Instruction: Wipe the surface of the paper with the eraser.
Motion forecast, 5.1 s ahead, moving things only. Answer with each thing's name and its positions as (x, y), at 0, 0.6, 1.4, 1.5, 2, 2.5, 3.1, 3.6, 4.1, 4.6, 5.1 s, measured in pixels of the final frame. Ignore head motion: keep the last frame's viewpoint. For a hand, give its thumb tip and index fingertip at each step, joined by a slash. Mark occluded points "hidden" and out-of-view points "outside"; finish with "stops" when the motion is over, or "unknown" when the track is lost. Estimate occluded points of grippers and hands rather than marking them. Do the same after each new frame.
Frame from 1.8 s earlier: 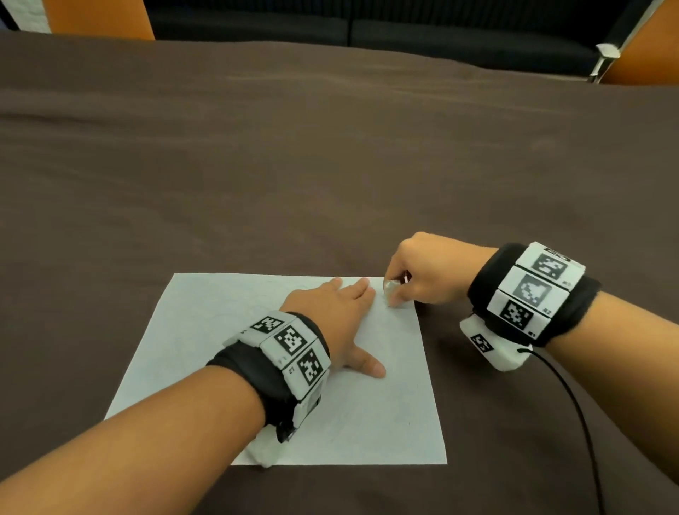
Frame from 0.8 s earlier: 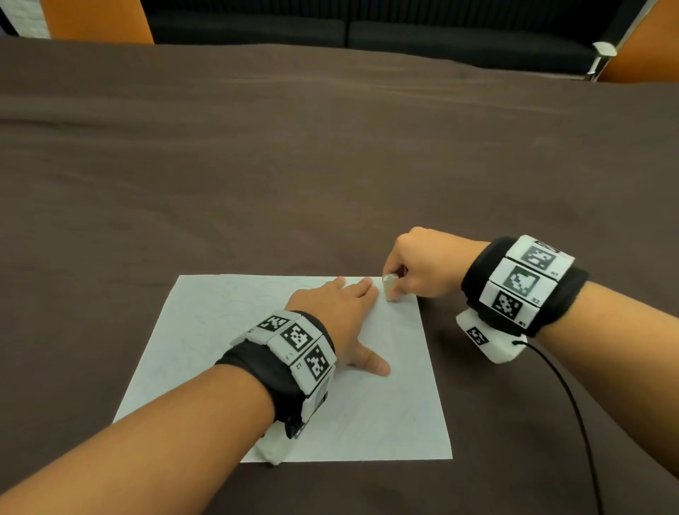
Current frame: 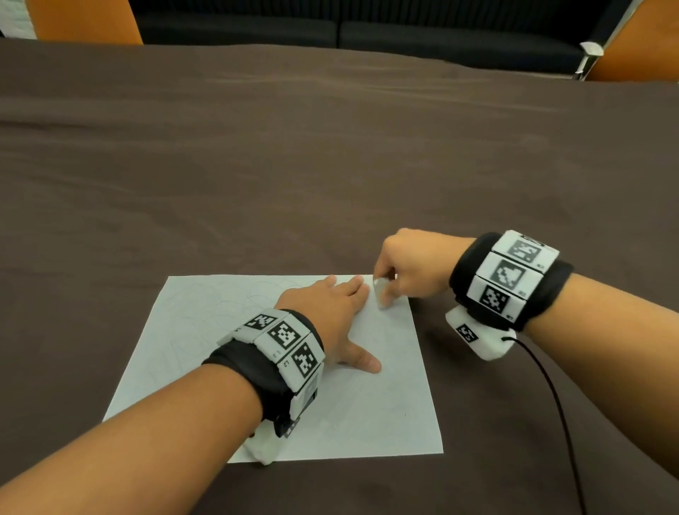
small white eraser: (381, 290) (389, 283) (386, 328) (384, 322) (393, 334) (388, 334) (392, 348) (384, 310) (386, 322) (381, 327) (384, 358)
left hand: (381, 368)/(369, 282) (383, 366)/(368, 282) (381, 367)/(367, 282) (381, 368)/(368, 282) (381, 368)/(368, 282) (382, 369)/(367, 282) (382, 367)/(367, 281) (376, 384)/(365, 303) (377, 388)/(368, 296) stops
right hand: (377, 301)/(378, 297) (386, 292)/(381, 291) (385, 340)/(382, 336) (384, 336)/(381, 330) (392, 348)/(388, 344) (389, 343)/(388, 345) (391, 359)/(388, 359) (382, 322)/(391, 324) (385, 338)/(383, 333) (379, 343)/(389, 340) (383, 373)/(386, 368)

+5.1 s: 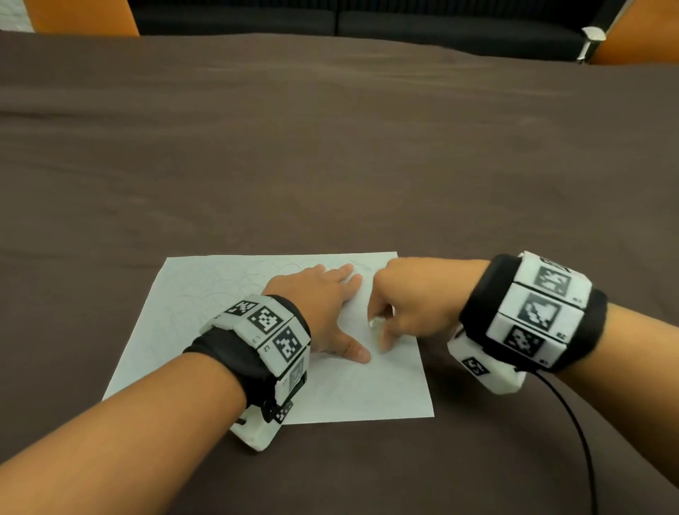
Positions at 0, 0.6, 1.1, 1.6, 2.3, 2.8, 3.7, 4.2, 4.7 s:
small white eraser: (377, 329) (377, 326) (389, 382) (394, 376) (387, 322) (387, 337) (398, 340) (378, 262) (372, 266)
left hand: (371, 357)/(364, 272) (371, 356)/(362, 271) (370, 356)/(361, 269) (371, 356)/(361, 270) (371, 356)/(361, 269) (371, 356)/(361, 269) (369, 352)/(361, 275) (368, 336)/(357, 261) (368, 337)/(359, 256)
right hand: (375, 343)/(379, 339) (374, 346)/(380, 336) (386, 394)/(389, 385) (391, 389)/(393, 381) (382, 340)/(389, 330) (383, 352)/(390, 342) (394, 355)/(395, 349) (373, 274)/(380, 273) (370, 275)/(376, 273)

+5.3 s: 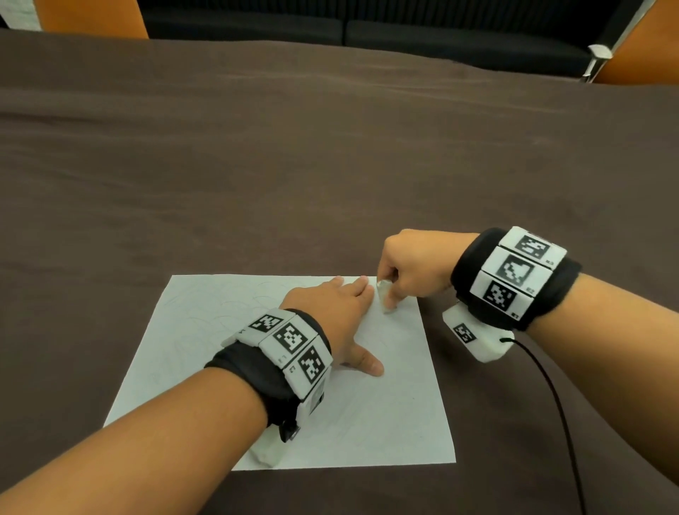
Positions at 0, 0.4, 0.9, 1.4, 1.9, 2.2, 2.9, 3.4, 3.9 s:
small white eraser: (383, 291) (382, 294) (383, 286) (381, 280) (386, 282) (391, 333) (390, 327) (393, 359) (393, 370)
left hand: (383, 369)/(374, 281) (383, 371)/(371, 287) stops
right hand: (385, 305)/(395, 302) (382, 308)/(397, 306) (381, 297)/(387, 301) (382, 293)/(385, 291) (386, 295)/(387, 292) (395, 349)/(400, 345) (390, 344)/(398, 340) (392, 373)/(395, 369) (395, 376)/(401, 380)

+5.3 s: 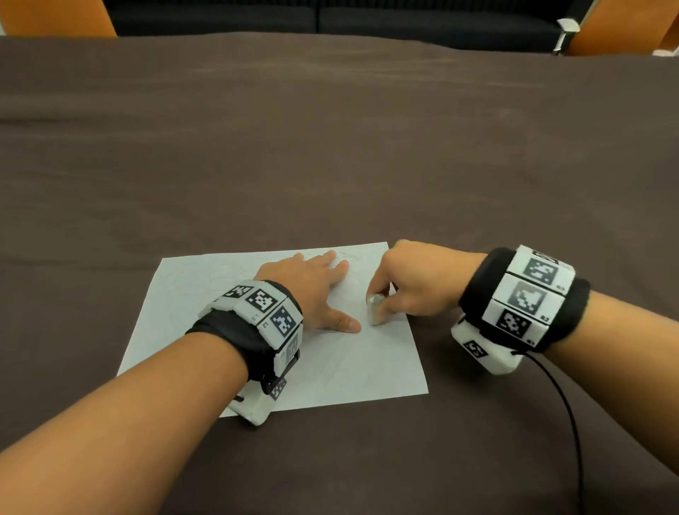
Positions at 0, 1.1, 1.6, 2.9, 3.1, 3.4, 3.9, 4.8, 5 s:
small white eraser: (373, 306) (377, 326) (378, 345) (356, 243) (358, 251) (354, 248) (352, 248) (351, 236) (358, 266)
right hand: (371, 315)/(367, 312) (373, 340)/(373, 336) (377, 352)/(379, 347) (360, 242)/(364, 248) (363, 250)/(365, 256) (358, 246)/(364, 253) (354, 249)/(361, 255) (353, 238)/(352, 243) (359, 267)/(363, 270)

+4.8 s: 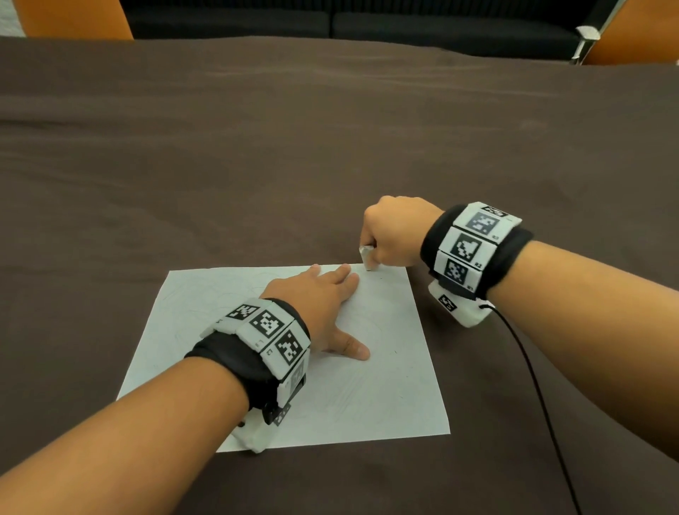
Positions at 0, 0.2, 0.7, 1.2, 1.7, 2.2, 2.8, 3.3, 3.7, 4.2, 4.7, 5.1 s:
small white eraser: (366, 254) (373, 287) (369, 266) (367, 282) (368, 267) (369, 259) (374, 279) (379, 311) (377, 332) (381, 338) (381, 334) (380, 321)
right hand: (368, 257)/(367, 261) (374, 288)/(378, 290) (372, 268)/(375, 273) (369, 281)/(379, 287) (372, 268)/(381, 275) (369, 266)/(367, 269) (374, 286)/(379, 287) (378, 324)/(377, 320) (375, 332)/(390, 339) (380, 338)/(392, 340) (380, 333)/(389, 334) (378, 331)/(378, 329)

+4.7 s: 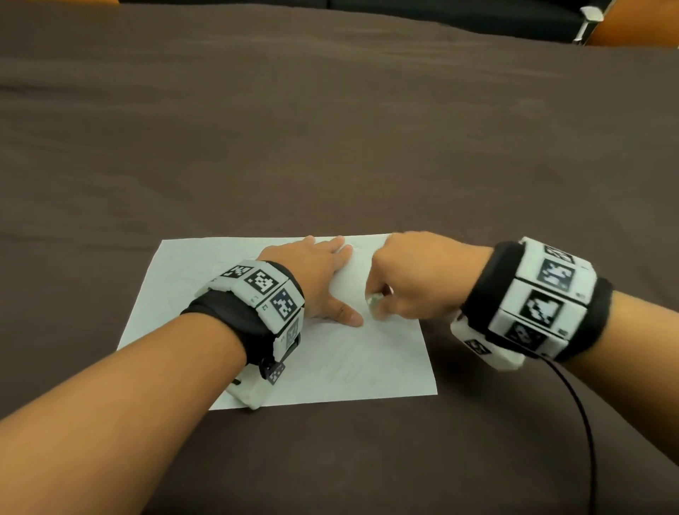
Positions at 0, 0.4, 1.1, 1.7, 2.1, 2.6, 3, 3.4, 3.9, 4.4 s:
small white eraser: (373, 303) (373, 290) (383, 327) (379, 323) (371, 293) (374, 315) (385, 366) (384, 349) (381, 278) (364, 236)
right hand: (373, 301)/(381, 303) (371, 299)/(371, 298) (382, 330)/(394, 331) (378, 329)/(379, 328) (368, 306)/(367, 303) (369, 332)/(372, 324) (383, 371)/(379, 371) (381, 353)/(392, 355) (378, 294)/(375, 291) (365, 237)/(365, 243)

